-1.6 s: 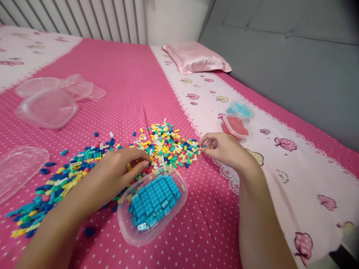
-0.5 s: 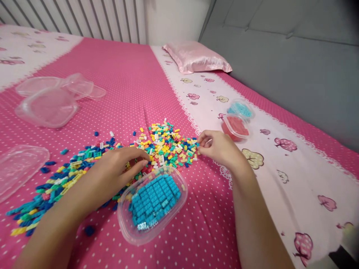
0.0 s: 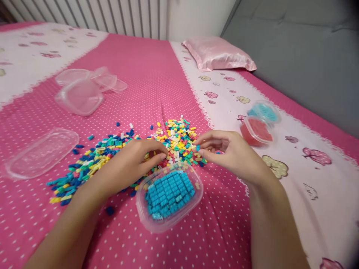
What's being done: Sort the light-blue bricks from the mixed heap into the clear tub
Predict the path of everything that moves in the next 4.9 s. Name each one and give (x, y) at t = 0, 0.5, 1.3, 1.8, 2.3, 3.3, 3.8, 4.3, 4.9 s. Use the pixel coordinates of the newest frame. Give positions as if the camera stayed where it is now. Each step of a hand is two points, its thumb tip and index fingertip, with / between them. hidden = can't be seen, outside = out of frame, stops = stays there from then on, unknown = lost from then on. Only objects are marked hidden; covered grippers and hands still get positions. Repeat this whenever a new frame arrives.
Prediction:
small light-blue brick: (198, 148) (177, 173) (158, 190) (158, 190) hidden hidden hidden hidden hidden
small light-blue brick: hidden hidden hidden hidden hidden hidden (205, 138) (164, 180) (164, 186)
left hand: (167, 156)/(168, 160) (164, 157)/(167, 160) (163, 158)/(165, 160) (162, 157)/(165, 160) (163, 154)/(164, 156) (162, 153)/(162, 156) (162, 154)/(162, 157) (159, 154)/(161, 157) (158, 155)/(160, 157)
right hand: (199, 154)/(194, 147) (183, 173)/(180, 177) (167, 188)/(162, 192) (167, 184)/(163, 190) (206, 151)/(201, 151) (208, 149)/(203, 145) (207, 139)/(201, 137) (170, 176)/(163, 182) (170, 184)/(167, 190)

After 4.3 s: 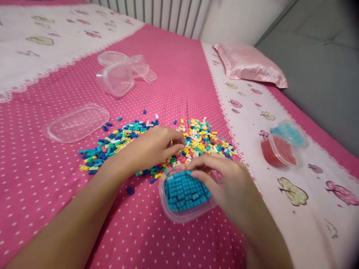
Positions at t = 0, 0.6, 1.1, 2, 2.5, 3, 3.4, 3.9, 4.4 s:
small light-blue brick: (188, 173) (184, 178) (183, 178) (184, 177) hidden hidden hidden hidden hidden
right hand: (195, 170)/(189, 174) (190, 178)/(188, 183) (187, 180)/(187, 182) (191, 176)/(189, 179) (228, 154)/(224, 150) (229, 153)/(222, 146) (219, 151)/(216, 147) (223, 153)/(217, 151) (225, 152)/(220, 150)

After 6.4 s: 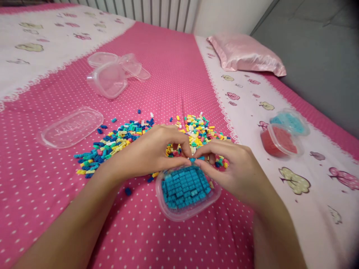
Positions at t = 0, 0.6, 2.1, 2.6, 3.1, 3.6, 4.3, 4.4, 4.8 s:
small light-blue brick: (192, 160) (192, 172) (194, 168) (195, 171) (197, 170) (199, 164) (197, 170) stops
left hand: (189, 163)/(187, 160) (178, 147)/(177, 146) (175, 146)/(177, 146) (175, 146)/(177, 147) (176, 145)/(178, 146) (176, 145)/(177, 146) (172, 141)/(174, 142) stops
right hand: (197, 160)/(195, 160) (193, 172)/(193, 176) (200, 163)/(194, 170) (198, 169)/(199, 174) (199, 170)/(196, 171) (203, 166)/(201, 165) (201, 168)/(199, 170) (200, 169)/(199, 172) (201, 168)/(193, 174)

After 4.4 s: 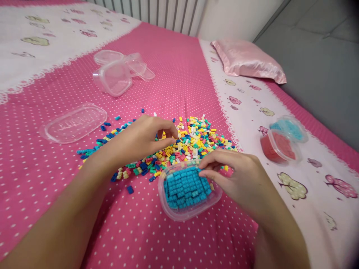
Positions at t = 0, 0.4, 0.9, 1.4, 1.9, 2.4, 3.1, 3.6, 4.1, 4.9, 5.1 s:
left hand: (175, 141)/(176, 142) (175, 141)/(176, 142) (175, 142)/(176, 143) (175, 142)/(176, 143) (179, 141)/(179, 142) (182, 140)/(180, 139) (181, 140)/(181, 138) (181, 139)/(181, 139) (182, 139)/(185, 134) (180, 141)/(178, 138) (180, 140)/(178, 139)
right hand: (202, 170)/(201, 172) (202, 169)/(195, 174) (200, 168)/(201, 176) (199, 167)/(199, 176) (210, 155)/(210, 153) (211, 159)/(208, 170) (206, 163)/(205, 174) (206, 163)/(205, 175) (213, 156)/(210, 166) (191, 140)/(185, 140) (187, 141)/(185, 141)

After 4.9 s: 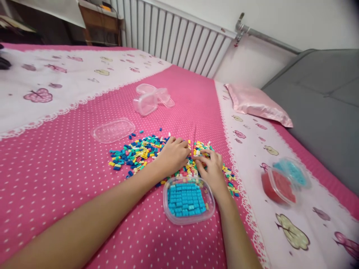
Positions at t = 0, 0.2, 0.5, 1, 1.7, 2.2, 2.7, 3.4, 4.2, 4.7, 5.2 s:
small light-blue brick: hidden hidden hidden hidden hidden (193, 183) (180, 192) (180, 194) hidden hidden hidden
small light-blue brick: hidden hidden hidden hidden hidden hidden hidden hidden (195, 175) (193, 180) (185, 193)
left hand: (188, 159)/(187, 156) (188, 158)/(187, 157) (190, 159)/(189, 157) (191, 162)/(192, 161) (189, 160)/(191, 158) (190, 161)/(191, 160) (190, 161)/(192, 161) (191, 162)/(192, 161) (199, 176)/(203, 167) (196, 175)/(199, 168) (192, 160)/(192, 160)
right hand: (197, 160)/(192, 159) (194, 160)/(192, 160) (194, 160)/(192, 159) (194, 161)/(192, 160) (205, 164)/(201, 163) (196, 182)/(192, 180) (187, 193)/(180, 195) (186, 195)/(182, 196) (200, 175)/(197, 172) (196, 181)/(194, 181) (189, 192)/(190, 198)

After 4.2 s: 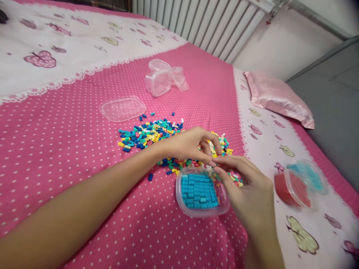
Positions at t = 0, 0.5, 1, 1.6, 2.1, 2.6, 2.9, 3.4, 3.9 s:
small light-blue brick: (212, 165) (209, 170) (197, 182) (196, 184) (197, 184) hidden hidden hidden hidden
left hand: (216, 167)/(221, 158) (213, 166)/(216, 158) (207, 148)/(207, 149) (203, 148)/(205, 149) (204, 147)/(205, 148) (191, 130)/(195, 136) (190, 131)/(194, 131) (200, 160)/(209, 153) (202, 156)/(207, 152)
right hand: (218, 166)/(215, 162) (213, 172)/(210, 172) (202, 182)/(202, 188) (199, 185)/(201, 188) (199, 185)/(199, 186) (196, 182)/(193, 184) (228, 158)/(223, 152) (226, 149)/(220, 140) (223, 143)/(219, 137)

